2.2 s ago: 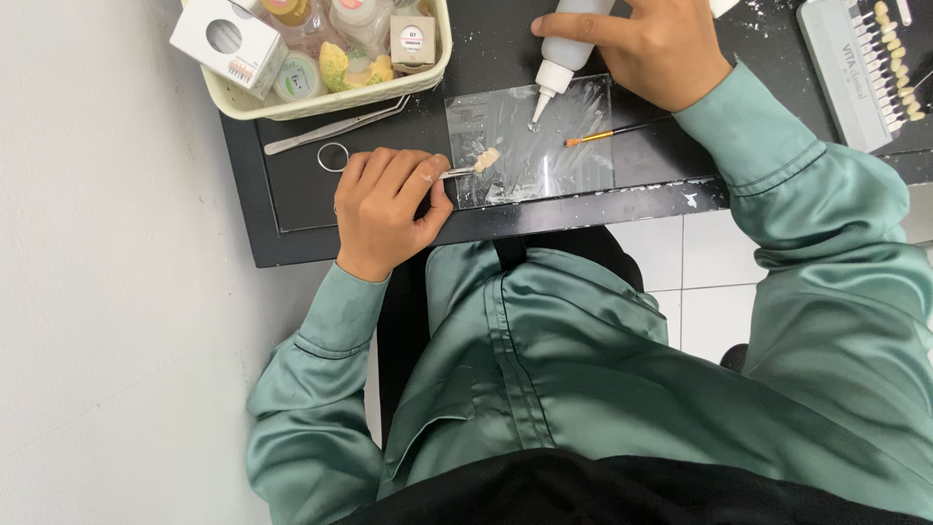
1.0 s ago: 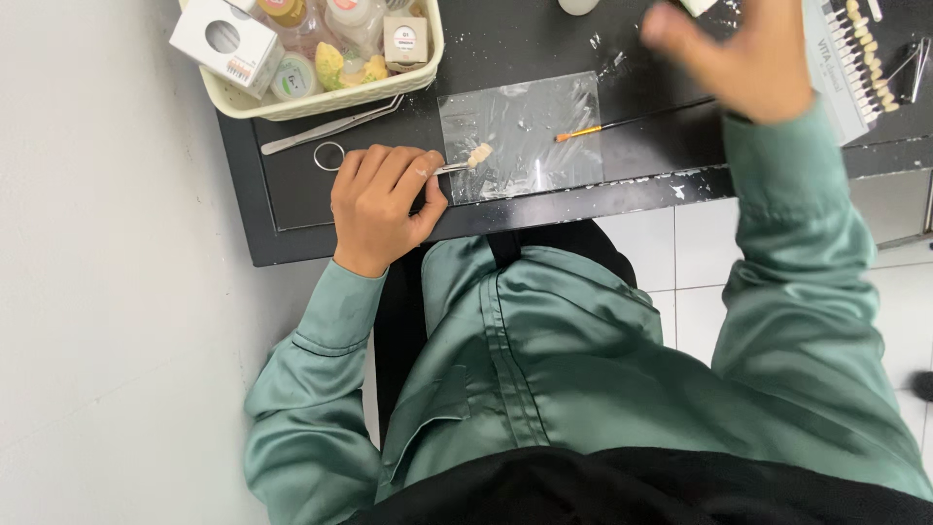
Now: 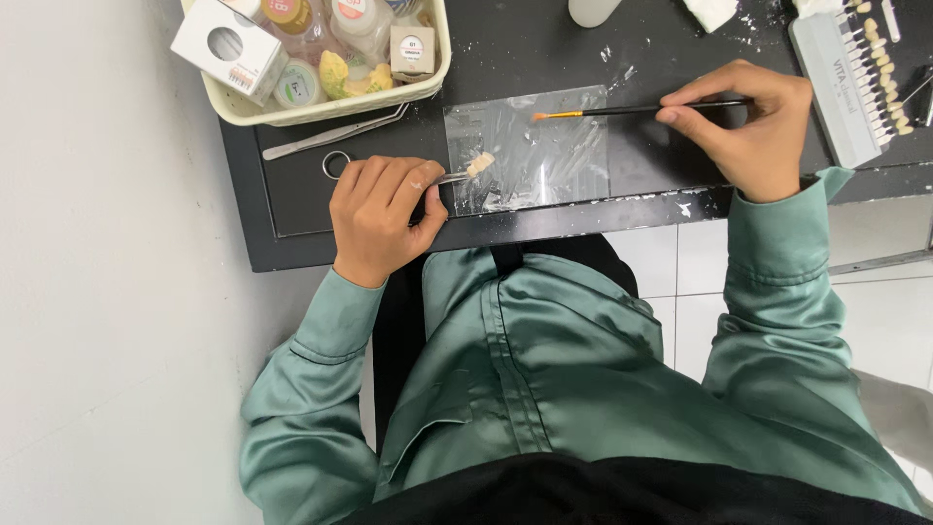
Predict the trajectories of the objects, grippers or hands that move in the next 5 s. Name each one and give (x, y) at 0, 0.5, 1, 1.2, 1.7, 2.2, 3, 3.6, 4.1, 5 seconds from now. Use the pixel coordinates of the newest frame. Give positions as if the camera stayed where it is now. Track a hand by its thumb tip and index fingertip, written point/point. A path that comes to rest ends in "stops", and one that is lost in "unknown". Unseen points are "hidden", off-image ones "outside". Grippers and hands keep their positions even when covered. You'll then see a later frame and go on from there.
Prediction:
black-handled brush with orange bristles: (639, 109) (646, 112) (637, 119) (650, 115) (637, 127) (616, 129) (610, 143) (604, 137) (598, 117) (597, 141)
metal forceps clamping a dental bridge: (443, 178) (445, 176) (442, 180) (442, 180) (446, 184) (449, 195) (442, 204) (441, 196) (433, 183) (434, 195)
left hand: (429, 184)/(435, 174) (430, 182)/(437, 172) (427, 184)/(434, 174) (428, 186)/(435, 177) (430, 188)/(437, 178) (440, 198)/(445, 186) (434, 207)/(438, 199) (428, 201)/(432, 192) (417, 188)/(422, 176) (419, 200)/(423, 188)
right hand: (665, 114)/(676, 105) (669, 112)/(686, 105) (659, 124)/(679, 118) (672, 117)/(696, 113) (654, 128)/(680, 124) (651, 137)/(661, 126) (652, 145)/(641, 134) (655, 135)/(636, 124) (644, 122)/(645, 111) unknown

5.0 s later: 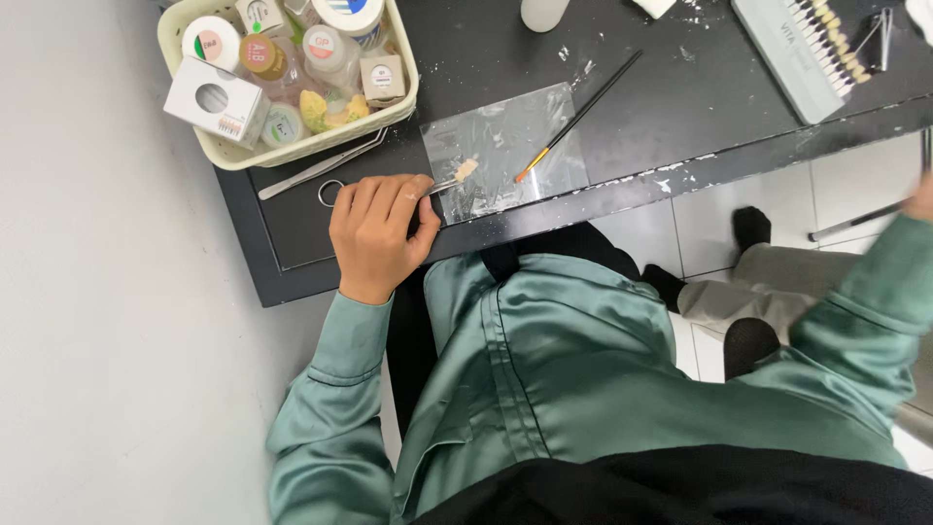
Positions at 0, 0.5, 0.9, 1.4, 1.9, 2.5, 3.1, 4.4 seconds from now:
black-handled brush with orange bristles: (579, 114) (579, 114) (569, 116) (572, 102) (583, 104) (615, 82) (628, 74) (602, 83)
metal forceps clamping a dental bridge: (436, 188) (440, 191) (434, 179) (436, 177) (435, 176) (437, 179) (436, 179) (437, 168)

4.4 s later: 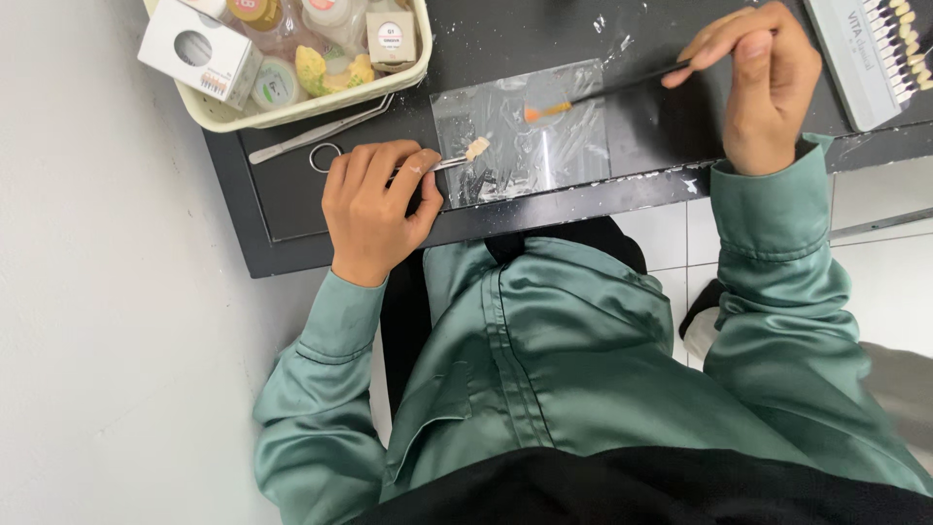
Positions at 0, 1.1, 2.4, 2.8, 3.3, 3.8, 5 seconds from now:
black-handled brush with orange bristles: (636, 82) (635, 92) (674, 108) (693, 91) (694, 74) (695, 58) (691, 55)
metal forceps clamping a dental bridge: (443, 163) (448, 182) (453, 184) (452, 179) (452, 176) (453, 173) (439, 151)
left hand: (425, 170)/(430, 160) (428, 187)/(437, 180) (424, 199)/(440, 192) (424, 193)/(440, 185) (424, 189)/(440, 182) (424, 187)/(440, 179) (414, 166)/(426, 153)
right hand: (765, 41)/(723, 60) (759, 65)/(709, 71) (810, 31)/(769, 33) (843, 16)/(805, 14) (842, 15)/(796, 31) (836, 14)/(792, 27) outside/(784, 29)

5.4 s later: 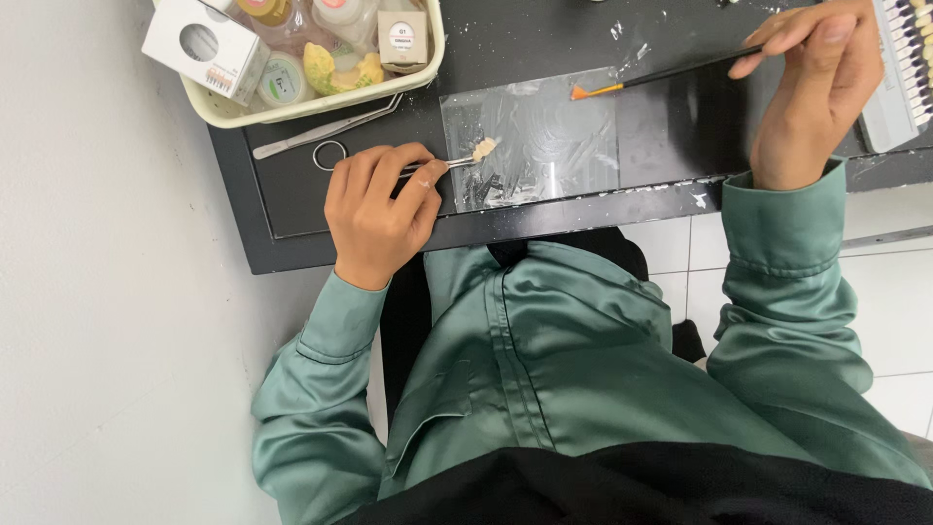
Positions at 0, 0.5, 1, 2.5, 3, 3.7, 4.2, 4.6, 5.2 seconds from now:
black-handled brush with orange bristles: (681, 69) (685, 65) (706, 80) (660, 95) (674, 80) (678, 97) (665, 121) (661, 87) (666, 111)
metal forceps clamping a dental bridge: (449, 163) (452, 171) (457, 181) stops
left hand: (423, 177)/(437, 163) (424, 183)/(440, 174) (427, 194)/(446, 185) stops
right hand: (847, 32)/(786, 59) (838, 42)/(779, 58) (860, 31)/(799, 45) (791, 90)/(735, 99) (806, 78)/(746, 92) (820, 72)/(756, 90) (803, 82)/(742, 99) (783, 86)/(731, 92) (813, 71)/(753, 93)

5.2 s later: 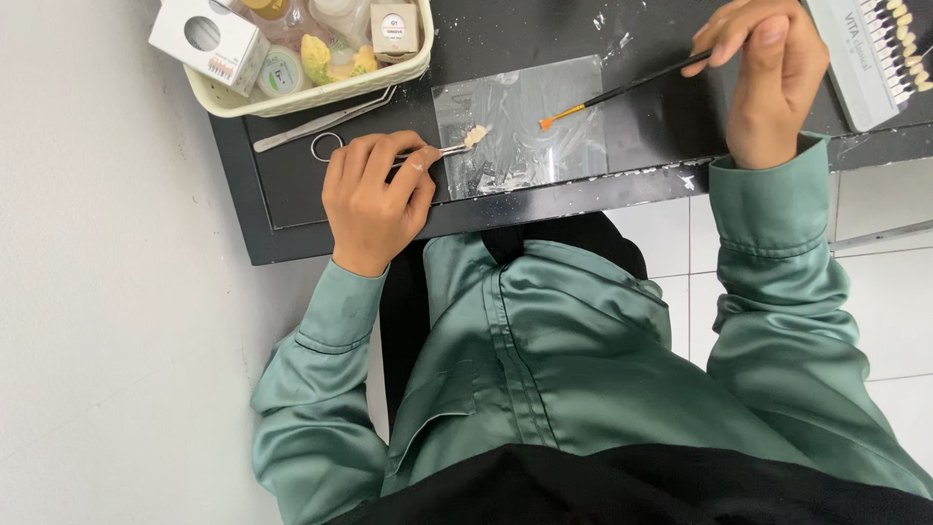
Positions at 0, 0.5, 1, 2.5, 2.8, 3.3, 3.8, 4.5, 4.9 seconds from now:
black-handled brush with orange bristles: (644, 79) (651, 76) (660, 65) (679, 70) (685, 87) (698, 49) (691, 81) (694, 60) (693, 46)
right hand: (779, 25)/(727, 57) (784, 27)/(729, 48) (801, 22)/(741, 48) (828, 19)/(755, 43) (817, 24)/(745, 54) (828, 23)/(756, 40) (828, 20)/(754, 50) (830, 15)/(760, 38) (825, 17)/(757, 34)

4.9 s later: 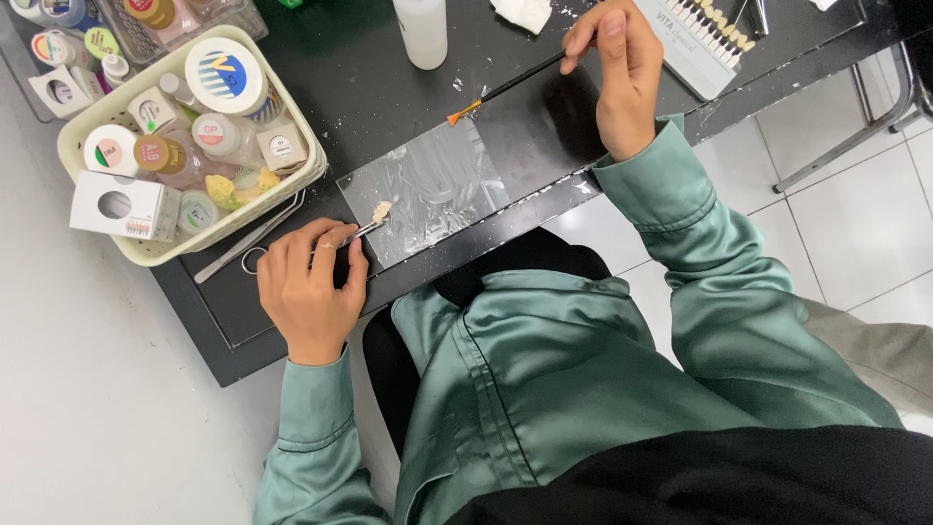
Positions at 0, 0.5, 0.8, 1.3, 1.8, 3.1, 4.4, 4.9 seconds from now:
black-handled brush with orange bristles: (532, 71) (539, 95) (534, 66) (533, 89) (511, 94) (504, 100) (553, 86) (544, 54)
right hand: (617, 20)/(581, 47) (611, 19)/(585, 54) (617, 15)/(588, 39) (603, 18)/(578, 46) (531, 74)/(555, 61) (554, 80)/(555, 70) (587, 22)/(582, 56) (601, 15)/(585, 33)

